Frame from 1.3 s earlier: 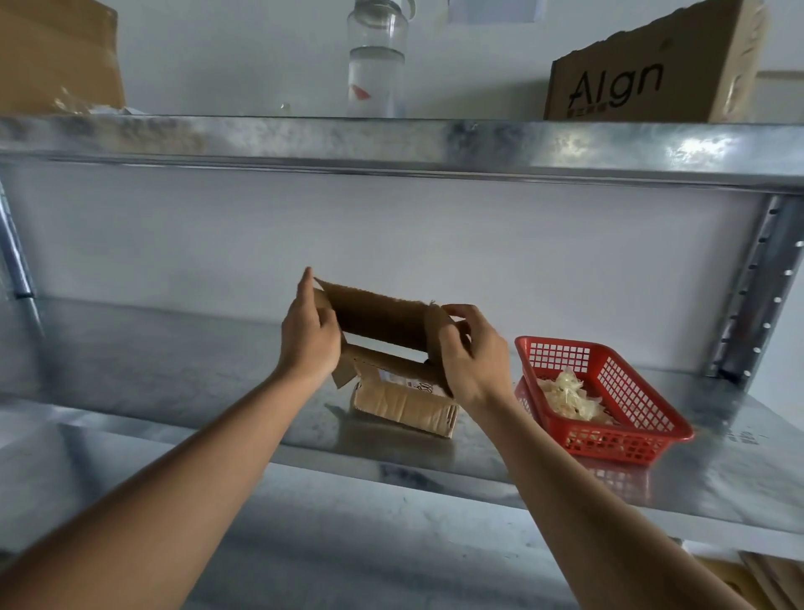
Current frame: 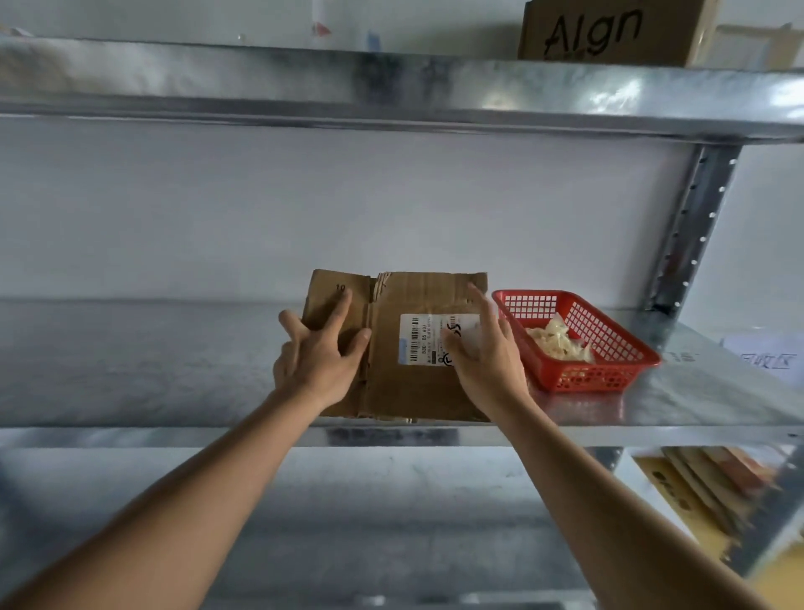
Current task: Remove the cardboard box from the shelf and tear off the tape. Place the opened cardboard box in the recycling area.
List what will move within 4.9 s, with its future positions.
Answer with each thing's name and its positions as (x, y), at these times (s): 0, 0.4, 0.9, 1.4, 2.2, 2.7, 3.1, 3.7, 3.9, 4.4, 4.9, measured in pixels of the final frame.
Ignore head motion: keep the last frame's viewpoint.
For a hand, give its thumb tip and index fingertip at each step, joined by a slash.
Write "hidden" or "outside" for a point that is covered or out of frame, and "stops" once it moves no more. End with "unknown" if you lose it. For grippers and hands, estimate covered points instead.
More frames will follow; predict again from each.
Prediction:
brown cardboard box with white label: (393, 345) (399, 384) (447, 473) outside outside outside outside outside outside (768, 481) (760, 483)
left hand: (365, 327)/(341, 288) (367, 358)/(347, 323) (408, 433)/(389, 391) outside/(594, 587) outside outside outside outside/(794, 447) (801, 471)/(774, 448) (776, 498)/(754, 470) (756, 492)/(750, 472)
right hand: (443, 328)/(472, 286) (436, 367)/(477, 333) (490, 455)/(533, 407) outside outside outside outside outside outside (788, 477)/(782, 457) (776, 492)/(753, 466)

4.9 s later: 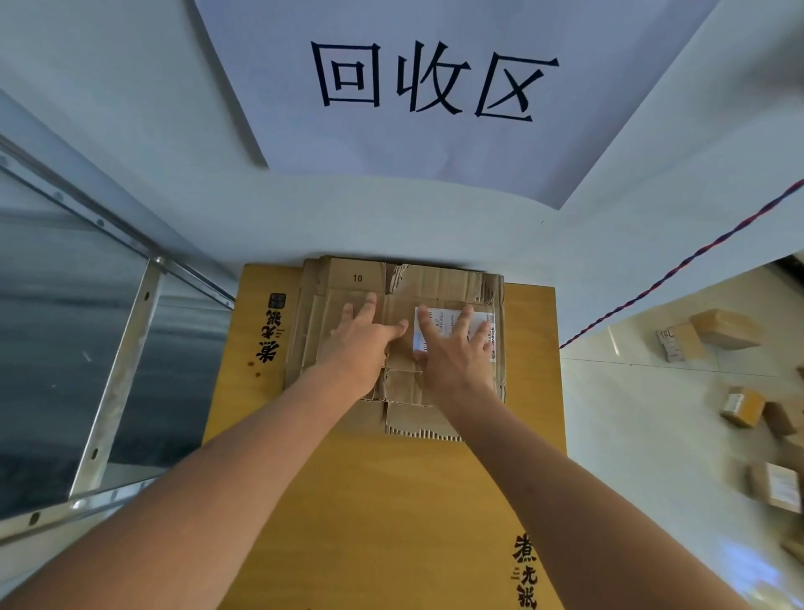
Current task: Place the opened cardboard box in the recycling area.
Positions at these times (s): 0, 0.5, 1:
right hand: (421, 350)/(427, 302) (420, 347)/(424, 303) (425, 335)/(438, 314)

